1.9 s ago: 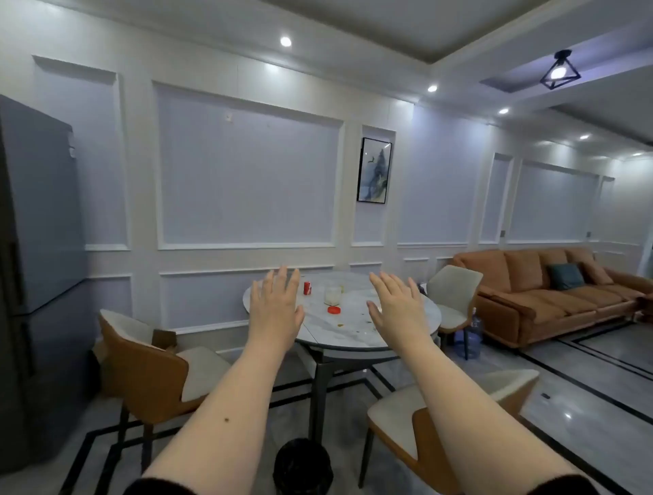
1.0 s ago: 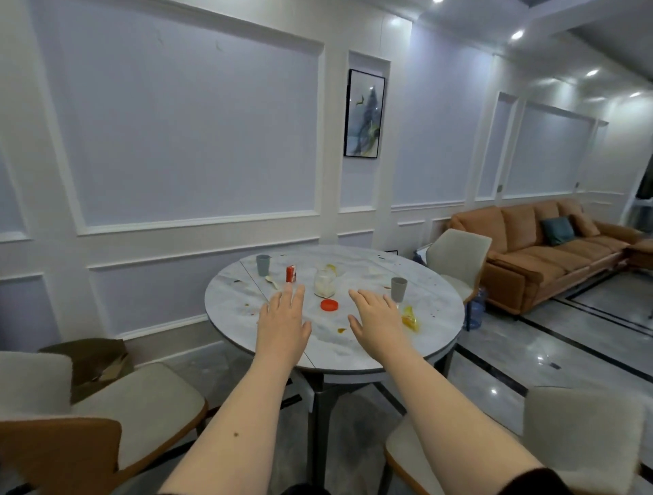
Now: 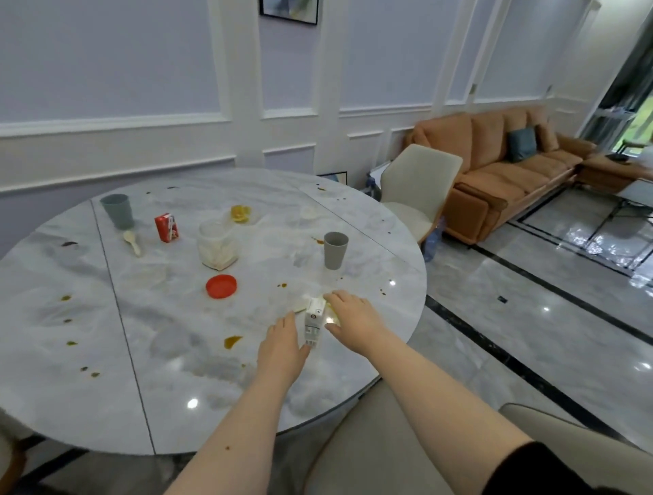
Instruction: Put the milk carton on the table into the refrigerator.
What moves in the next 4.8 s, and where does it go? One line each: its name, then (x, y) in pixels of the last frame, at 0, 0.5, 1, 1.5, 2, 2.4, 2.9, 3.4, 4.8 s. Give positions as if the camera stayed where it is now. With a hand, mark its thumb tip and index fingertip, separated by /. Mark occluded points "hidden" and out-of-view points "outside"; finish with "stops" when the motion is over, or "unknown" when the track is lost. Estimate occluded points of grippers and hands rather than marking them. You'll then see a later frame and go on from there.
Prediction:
white and green milk carton: (314, 320) (313, 316) (289, 308) (94, 315) outside outside (110, 223) (162, 221) outside
small red milk carton: (166, 228) (166, 228) (166, 228) (166, 228) (166, 228) (166, 228) (166, 228) (170, 218) outside
left hand: (310, 340)/(291, 307) (321, 331)/(311, 324) (300, 316)/(290, 318) (99, 328)/(83, 323) outside (0, 290)/outside (96, 224)/(94, 212) (171, 226)/(169, 206) outside
right hand: (326, 319)/(324, 291) (307, 313)/(313, 291) (286, 296)/(284, 277) (69, 315)/(90, 291) outside outside (106, 197)/(123, 192) (162, 203)/(176, 197) outside

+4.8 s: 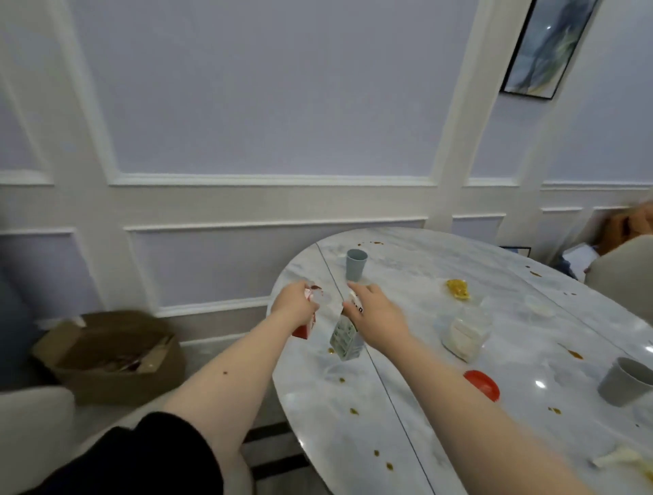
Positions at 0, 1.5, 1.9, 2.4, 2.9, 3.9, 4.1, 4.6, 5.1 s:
white and green milk carton: (348, 332) outside outside outside outside outside outside outside outside
small red milk carton: (305, 318) outside outside outside outside outside outside outside outside
left hand: (315, 303)/(310, 294) outside outside outside outside outside outside outside outside
right hand: (345, 296)/(348, 277) outside outside outside outside outside outside outside outside

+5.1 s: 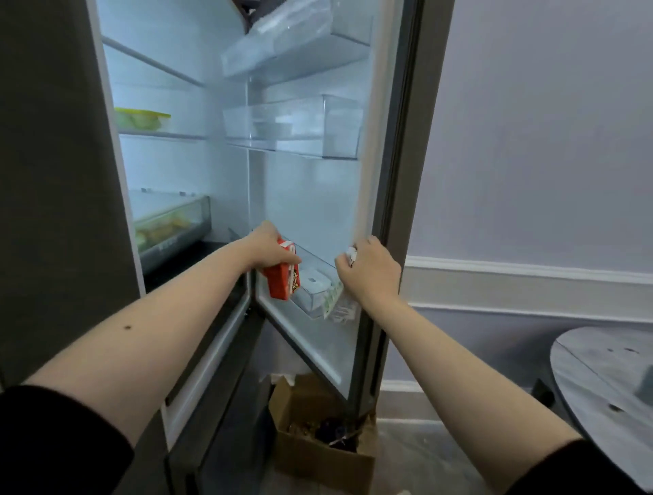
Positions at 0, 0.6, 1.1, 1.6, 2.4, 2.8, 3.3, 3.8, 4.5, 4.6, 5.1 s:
white and green milk carton: (340, 294) (317, 229) (320, 232) (324, 234) (322, 228) (323, 229) (346, 222) (353, 240) (344, 228) (336, 223) (325, 232)
small red milk carton: (284, 272) (300, 230) (306, 245) (309, 250) (315, 247) (316, 246) (308, 245) stops
gray upper refrigerator door: (332, 184) (338, 171) stops
left hand: (301, 261)/(282, 249) (309, 216)/(291, 205) (316, 231)/(302, 221) (320, 243)/(314, 232) (315, 247)/(320, 224) (313, 244)/(316, 220) (344, 232)/(346, 232) (352, 249)/(352, 232) (351, 225)/(348, 219) (343, 217)/(340, 216) (329, 232)/(323, 213)
right hand: (347, 252)/(353, 254) (335, 220)/(341, 214) (330, 221)/(333, 220) (327, 222)/(340, 220) (327, 237)/(338, 225) (332, 240)/(347, 227) (372, 245)/(365, 243) (379, 257)/(374, 260) (374, 249)/(367, 247) (367, 246)/(360, 244) (351, 245)/(344, 244)

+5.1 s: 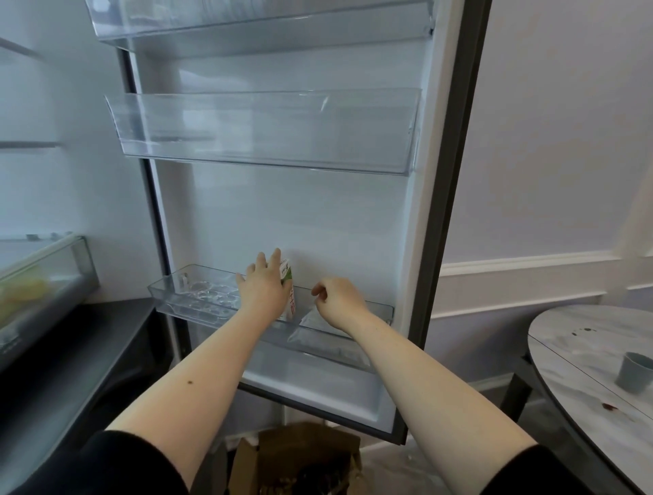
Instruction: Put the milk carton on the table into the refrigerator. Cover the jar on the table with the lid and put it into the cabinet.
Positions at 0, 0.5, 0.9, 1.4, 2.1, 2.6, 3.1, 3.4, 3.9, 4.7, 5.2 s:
white and green milk carton: (288, 291) (273, 305) (273, 305) (273, 305) (273, 305) hidden hidden hidden hidden hidden hidden
gray upper refrigerator door: (296, 194) (296, 194) (296, 194) (279, 193) (263, 240) (92, 247) outside outside outside hidden hidden
left hand: (288, 276)/(275, 249) (294, 273)/(280, 245) (346, 329)/(340, 333) (341, 337)/(326, 343) (243, 391)/(243, 393) outside outside unknown
right hand: (324, 294)/(313, 292) (334, 285)/(324, 281) (378, 305)/(367, 288) (392, 317)/(389, 279) (345, 381)/(381, 306) (154, 493)/(146, 388) outside outside outside outside unknown

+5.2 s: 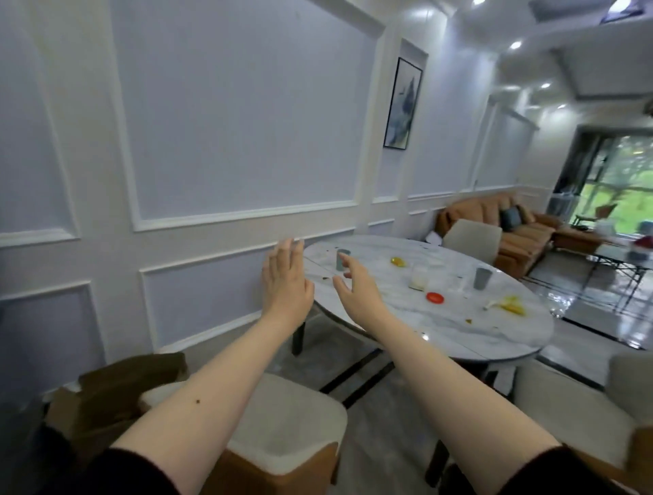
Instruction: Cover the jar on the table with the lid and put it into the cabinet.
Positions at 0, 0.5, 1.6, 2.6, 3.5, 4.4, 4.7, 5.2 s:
clear plastic jar: (418, 279) (418, 279) (418, 279) (421, 274) (419, 276) (431, 285) (439, 294) (439, 295)
round red jar lid: (435, 298) (435, 298) (435, 298) (435, 295) (442, 292) (442, 274) (444, 282) (445, 283)
left hand: (304, 277)/(299, 237) (448, 298)/(447, 264) (430, 274)/(422, 261) (431, 279)/(409, 266) (430, 277)/(413, 272) (442, 289)/(426, 280) (449, 299)/(433, 286) (450, 300)/(434, 285)
right hand: (335, 276)/(341, 252) (482, 305)/(488, 287) (456, 277)/(455, 271) (430, 295)/(439, 288) (435, 291)/(447, 286) (440, 281)/(439, 263) (445, 288)/(437, 274) (444, 288)/(437, 275)

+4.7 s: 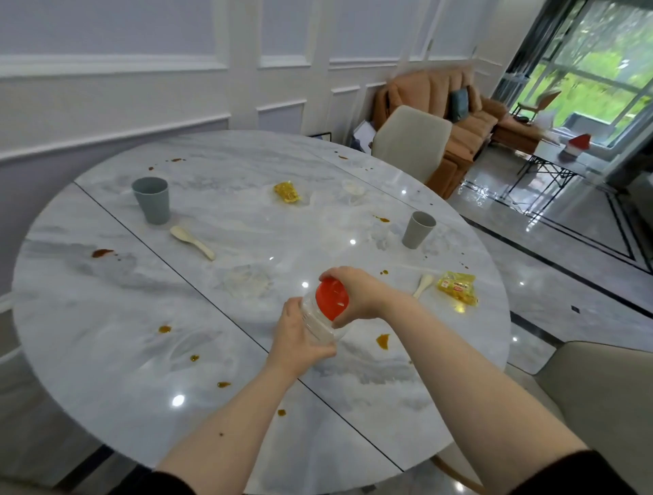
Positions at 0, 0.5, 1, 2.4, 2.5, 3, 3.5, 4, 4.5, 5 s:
clear plastic jar: (321, 317) (323, 321) (325, 334) (327, 340) (326, 340) (327, 340) (327, 339) (336, 323) (302, 310) outside
round red jar lid: (333, 298) (333, 302) (334, 314) (331, 318) (332, 318) (333, 319) (331, 318) (340, 296) (306, 253) outside
left hand: (336, 347)/(310, 304) (339, 350)/(311, 301) (344, 359)/(314, 316) (346, 361)/(317, 322) (347, 362)/(317, 323) (346, 364)/(317, 324) (345, 363)/(317, 324) (353, 343)/(318, 305) (319, 323)/(269, 269) outside
right hand: (330, 323)/(320, 275) (328, 324)/(320, 277) (326, 333)/(325, 289) (325, 341)/(316, 295) (325, 339)/(317, 296) (328, 339)/(319, 296) (319, 332)/(328, 297) (360, 293)/(360, 287) (349, 265)/(314, 274) outside

